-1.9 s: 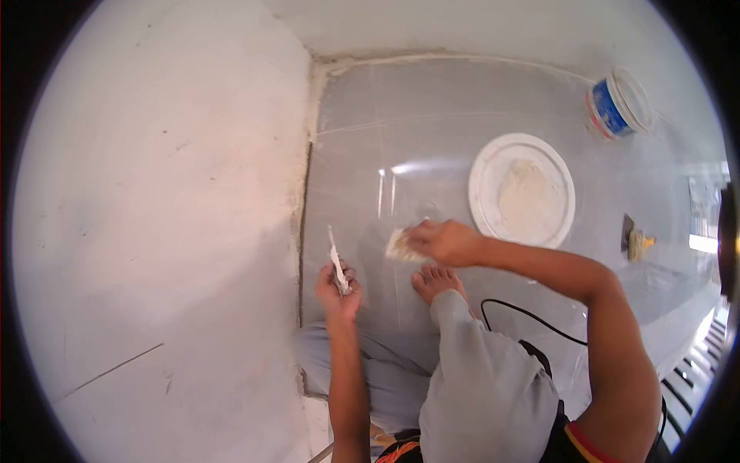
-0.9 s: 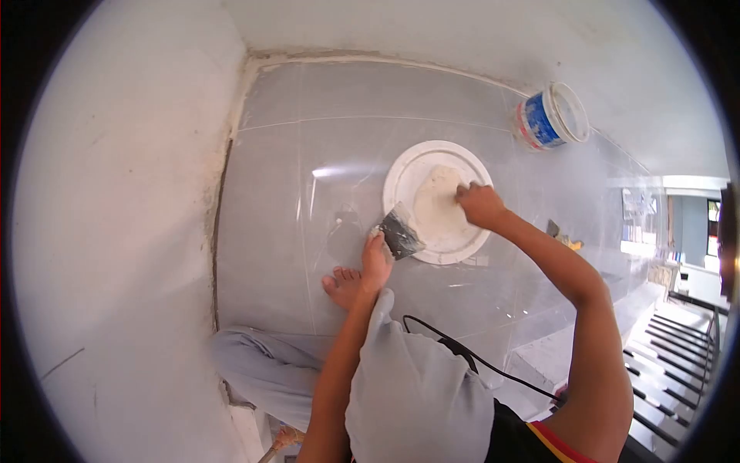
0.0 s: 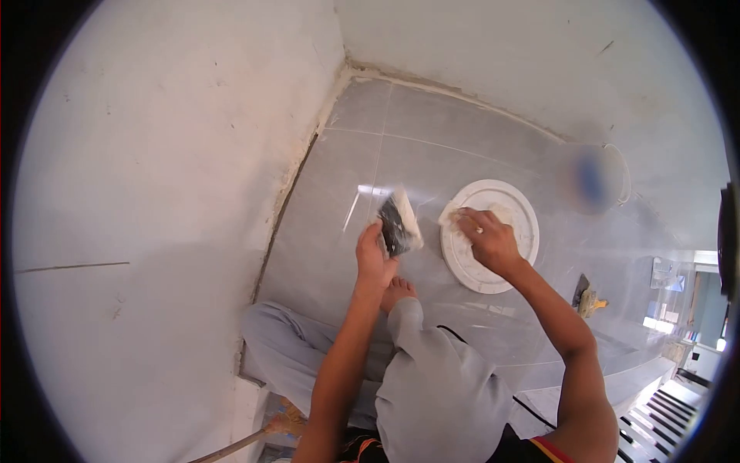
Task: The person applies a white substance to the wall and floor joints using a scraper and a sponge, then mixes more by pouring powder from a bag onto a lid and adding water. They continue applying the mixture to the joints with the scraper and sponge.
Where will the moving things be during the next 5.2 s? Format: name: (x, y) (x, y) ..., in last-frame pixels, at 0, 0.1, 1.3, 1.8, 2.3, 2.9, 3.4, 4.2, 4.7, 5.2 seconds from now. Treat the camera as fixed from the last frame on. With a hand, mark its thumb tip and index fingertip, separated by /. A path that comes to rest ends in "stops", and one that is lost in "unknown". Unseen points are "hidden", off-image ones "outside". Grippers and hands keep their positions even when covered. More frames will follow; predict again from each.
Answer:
yellow plastic scraper: (453, 219) (465, 210) (378, 77) (360, 77) (365, 60) (351, 213) (394, 213) (386, 79) (390, 71) (358, 75)
dark metal scraper: (399, 225) (382, 200) (297, 221) (298, 219) (298, 220) (333, 223) (332, 200) (287, 235) stops
left hand: (381, 221)/(391, 215) (363, 205)/(369, 195) (285, 224)/(282, 220) (286, 223)/(286, 219) (285, 224)/(285, 221) (324, 217)/(334, 210) (315, 217)/(301, 206) (273, 239)/(269, 237) stops
right hand: (477, 235)/(460, 217) (472, 225)/(464, 210) (385, 69)/(384, 70) (368, 73)/(366, 73) (377, 51)/(372, 54) (375, 223)/(349, 213) (409, 215)/(399, 205) (394, 76)/(394, 77) (397, 63)/(401, 64) (365, 74)/(359, 72)

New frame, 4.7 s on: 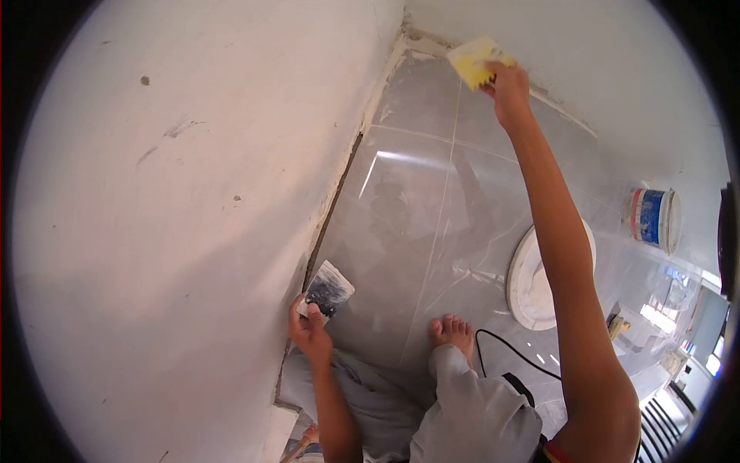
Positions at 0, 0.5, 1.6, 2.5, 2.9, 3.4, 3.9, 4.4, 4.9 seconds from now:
yellow plastic scraper: (478, 63) (419, 54) (513, 76) (556, 310) (574, 253) (564, 290) (541, 339) (571, 325) (548, 311)
dark metal scraper: (327, 291) (332, 290) (335, 291) (496, 306) (517, 301) (514, 299) (490, 321) (510, 319) (472, 326)
left hand: (312, 302)/(303, 293) (317, 298)/(309, 290) (321, 300)/(312, 289) (487, 298)/(498, 294) (506, 294)/(515, 286) (500, 294)/(507, 290) (492, 306)/(499, 302) (498, 337)/(488, 305) (453, 319)/(457, 307)
right hand: (492, 55)/(493, 55) (428, 54)/(421, 51) (523, 80)/(517, 72) (564, 324)/(562, 313) (577, 271)/(576, 262) (565, 302)/(565, 297) (550, 345)/(541, 342) (577, 332)/(575, 317) (545, 336)/(541, 315)

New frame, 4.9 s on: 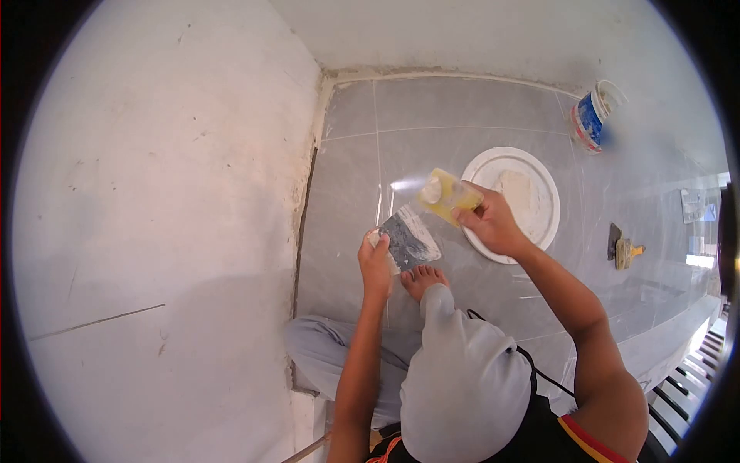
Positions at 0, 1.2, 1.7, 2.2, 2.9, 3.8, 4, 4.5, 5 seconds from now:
yellow plastic scraper: (449, 196) (386, 83) (404, 67) (400, 60) (425, 172) (423, 76) (425, 66) (455, 78) (448, 64)
dark metal scraper: (407, 240) (307, 263) (310, 257) (313, 255) (357, 194) (325, 247) (325, 242) stops
left hand: (385, 233)/(388, 226) (291, 260)/(294, 251) (292, 255)/(295, 248) (295, 253)/(300, 246) (338, 197)/(342, 191) (313, 252)/(310, 250) (314, 247)/(307, 244) stops
right hand: (459, 218)/(447, 203) (391, 77)/(391, 78) (412, 61)/(407, 62) (406, 51)/(405, 52) (435, 186)/(421, 169) (429, 70)/(428, 70) (429, 59)/(427, 61) (460, 70)/(457, 71) (456, 51)/(453, 53)

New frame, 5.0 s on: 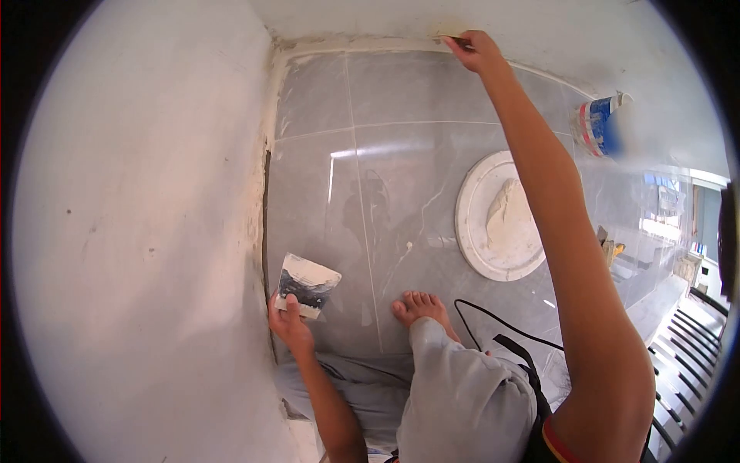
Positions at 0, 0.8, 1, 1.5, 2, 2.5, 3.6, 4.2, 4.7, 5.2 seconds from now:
yellow plastic scraper: (453, 38) (470, 236) (449, 252) (461, 68) (477, 50) (472, 45) (335, 213) (408, 254) (367, 263) (303, 68)
dark metal scraper: (306, 285) (376, 251) (398, 253) (346, 292) (327, 290) (316, 289) (315, 300) (308, 301) (331, 288) (298, 289)
left hand: (288, 293)/(282, 285) (352, 274)/(347, 251) (382, 283)/(368, 258) (342, 301)/(337, 287) (317, 295)/(316, 285) (305, 299)/(306, 288) (293, 300)/(300, 286) (285, 321)/(280, 296) (327, 309)/(325, 293) (291, 300)/(288, 289)
right hand: (468, 24)/(461, 25) (478, 253)/(469, 232) (468, 254)/(450, 236) (472, 64)/(467, 62) (483, 37)/(480, 36) (458, 49)/(464, 52) (350, 231)/(342, 214) (418, 270)/(405, 254) (377, 265)/(362, 253) (311, 63)/(312, 62)

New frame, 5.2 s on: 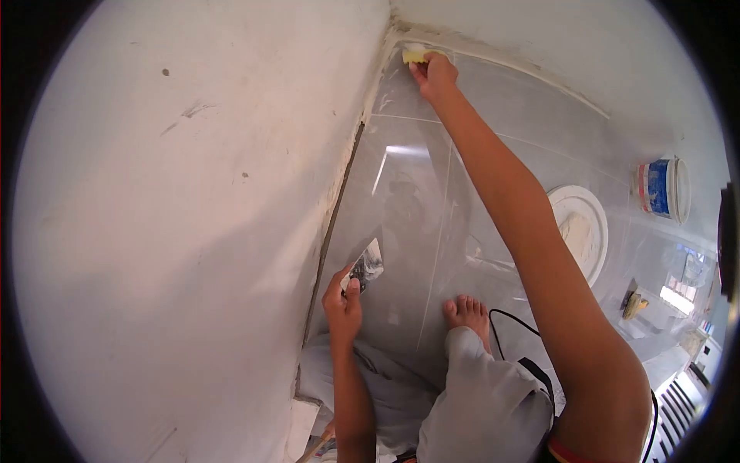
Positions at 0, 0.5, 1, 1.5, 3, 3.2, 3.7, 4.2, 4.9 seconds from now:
yellow plastic scraper: (415, 53) (404, 23) (415, 29) (462, 132) (421, 26) (446, 31) (406, 34) (431, 34) (547, 161)
dark metal scraper: (364, 266) (361, 259) (361, 258) (385, 265) (361, 258) (356, 257) (362, 256) (364, 257) (402, 268)
left hand: (354, 276)/(352, 264) (352, 268)/(350, 259) (352, 267)/(351, 258) (363, 262)/(373, 251) (352, 267)/(345, 257) (347, 268)/(341, 259) (352, 264)/(347, 254) (351, 265)/(344, 255) (376, 264)/(384, 255)
right hand: (426, 51)/(424, 50) (420, 14)/(408, 23) (424, 23)/(415, 25) (473, 150)/(467, 130) (434, 15)/(426, 15) (452, 22)/(443, 22) (418, 39)/(410, 36) (439, 36)/(432, 30) (555, 171)/(551, 158)

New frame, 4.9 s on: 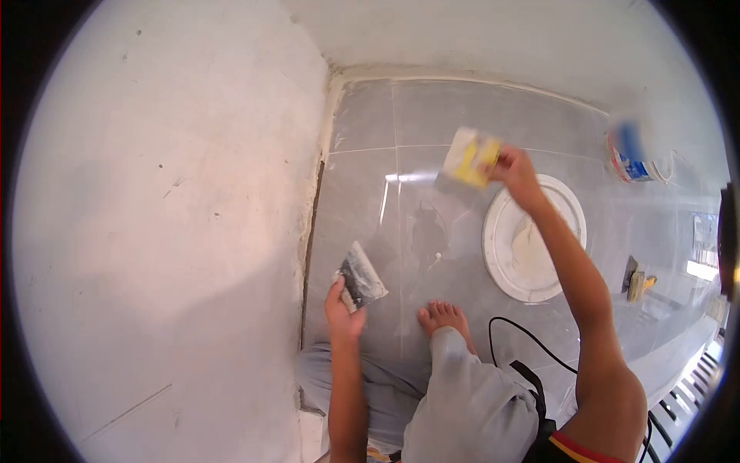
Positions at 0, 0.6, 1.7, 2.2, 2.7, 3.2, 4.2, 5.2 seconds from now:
yellow plastic scraper: (473, 157) (437, 274) (443, 288) (432, 295) (378, 244) (342, 104) (348, 82) (323, 142)
dark metal scraper: (360, 278) (326, 302) (348, 304) (348, 306) (343, 297) (330, 304) stops
left hand: (336, 276)/(343, 268) (311, 305)/(318, 291) (333, 321)/(328, 307) (337, 329)/(327, 312) (334, 316)/(331, 301) (319, 315)/(315, 306) stops
right hand: (481, 165)/(478, 153) (458, 283)/(442, 276) (453, 297)/(445, 285) (447, 299)/(437, 286) (394, 236)/(383, 230) (339, 86)/(341, 89) (353, 87)/(357, 85) (333, 154)/(329, 148)

